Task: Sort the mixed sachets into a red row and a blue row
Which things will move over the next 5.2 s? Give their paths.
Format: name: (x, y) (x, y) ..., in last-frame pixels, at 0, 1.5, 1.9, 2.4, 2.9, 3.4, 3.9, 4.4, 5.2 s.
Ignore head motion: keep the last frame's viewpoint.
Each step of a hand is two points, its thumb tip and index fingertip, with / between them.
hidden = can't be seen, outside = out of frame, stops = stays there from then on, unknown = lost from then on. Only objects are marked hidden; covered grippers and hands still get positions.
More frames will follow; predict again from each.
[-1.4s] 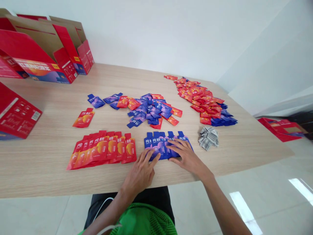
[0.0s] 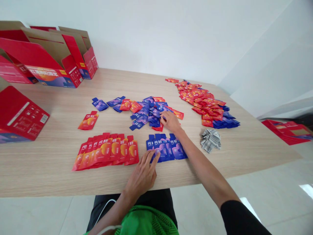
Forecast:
blue sachet: (163, 117) (173, 144) stops
blue sachet: hidden (168, 113) (168, 113) (168, 113) (168, 113) (168, 113) (168, 113) (167, 111) (174, 114)
right hand: (162, 118)/(159, 118) (175, 159)/(168, 153) (174, 158)/(169, 153) (176, 158)/(170, 153) (176, 158)/(170, 153) (177, 158)/(171, 153) (178, 130)/(173, 127) (165, 116)/(165, 110) (172, 118)/(173, 112)

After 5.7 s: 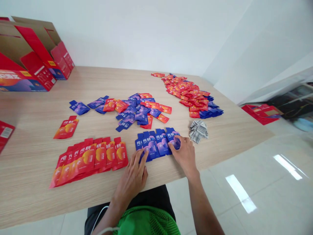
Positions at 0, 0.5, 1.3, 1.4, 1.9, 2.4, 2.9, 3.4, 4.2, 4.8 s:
blue sachet: (141, 116) (141, 116) (141, 116) (141, 116) (138, 117) (138, 117) (158, 135) (158, 143) (158, 142) (156, 145)
right hand: (170, 141)/(173, 136) (168, 141)/(171, 138) (165, 134)/(166, 129) (159, 129)/(159, 124) (134, 116)/(143, 111) (135, 119)/(143, 112) (157, 140)/(160, 133) (156, 149)/(159, 145) (157, 143)/(161, 139) (136, 120)/(144, 112)

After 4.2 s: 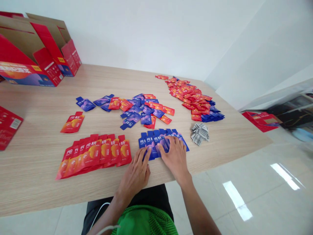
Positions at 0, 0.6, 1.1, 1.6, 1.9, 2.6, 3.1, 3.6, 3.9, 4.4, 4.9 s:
blue sachet: (146, 119) (145, 120) (146, 118) (166, 124) (173, 139) (171, 140) (171, 143) (171, 143) (171, 143) hidden hidden
blue sachet: (158, 114) (158, 114) (158, 114) (158, 114) (158, 114) (158, 114) (158, 114) (155, 112) (157, 112) (167, 134) (166, 140)
right hand: (161, 143)/(164, 139) (141, 119)/(148, 112) (145, 120)/(148, 114) (163, 128)/(166, 124) (171, 143)/(175, 138) (170, 144)/(174, 138) (165, 124)/(168, 120) (154, 114)/(158, 108) (157, 115)/(160, 108) (166, 135)/(171, 128) (165, 143)/(170, 136)

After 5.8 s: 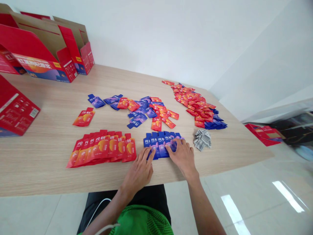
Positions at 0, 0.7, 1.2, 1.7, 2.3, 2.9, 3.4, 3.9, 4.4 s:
left hand: (150, 164)/(155, 149) (141, 188)/(144, 184) (138, 189)/(139, 187) (137, 188)/(139, 187) (135, 188)/(139, 188) (142, 181)/(146, 179) (146, 173)/(151, 168) stops
right hand: (168, 144)/(172, 142) (159, 175)/(156, 177) (146, 184)/(141, 187) (147, 182)/(141, 187) (147, 181)/(141, 188) (183, 148)/(180, 150) (143, 119)/(143, 116) (140, 121)/(141, 120) (142, 120)/(146, 122)

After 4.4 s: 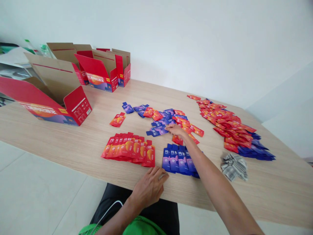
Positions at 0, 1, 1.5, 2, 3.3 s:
blue sachet: (162, 130) (178, 122) (159, 136) (218, 159) (215, 167)
left hand: (161, 184)/(169, 179) (159, 183)/(169, 179) (149, 165)/(153, 153) (166, 174)/(170, 163) (169, 179)/(177, 173)
right hand: (164, 129)/(168, 132) (183, 124)/(188, 128) (168, 145)/(172, 151) (222, 171)/(225, 181) (219, 172)/(219, 186)

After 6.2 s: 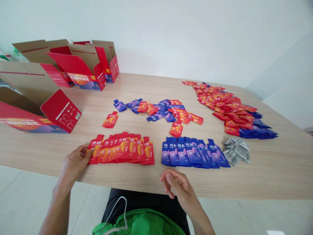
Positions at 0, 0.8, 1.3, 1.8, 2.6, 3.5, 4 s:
red sachet: (111, 120) (111, 120) (109, 122) (98, 149) stops
blue sachet: (156, 117) (156, 117) (156, 117) (156, 117) (156, 117) (155, 117) (166, 124)
left hand: (93, 148)/(91, 149) (109, 120)/(105, 121) (110, 121)/(106, 123) (98, 149)/(94, 152) (92, 148)/(90, 150) (111, 173)/(118, 176) (108, 173)/(115, 178)
right hand: (166, 172)/(161, 184) (178, 172)/(172, 182) (182, 171)/(176, 179) (171, 169)/(167, 178) (191, 159)/(184, 167) (159, 119)/(156, 111) (164, 123)/(171, 123)

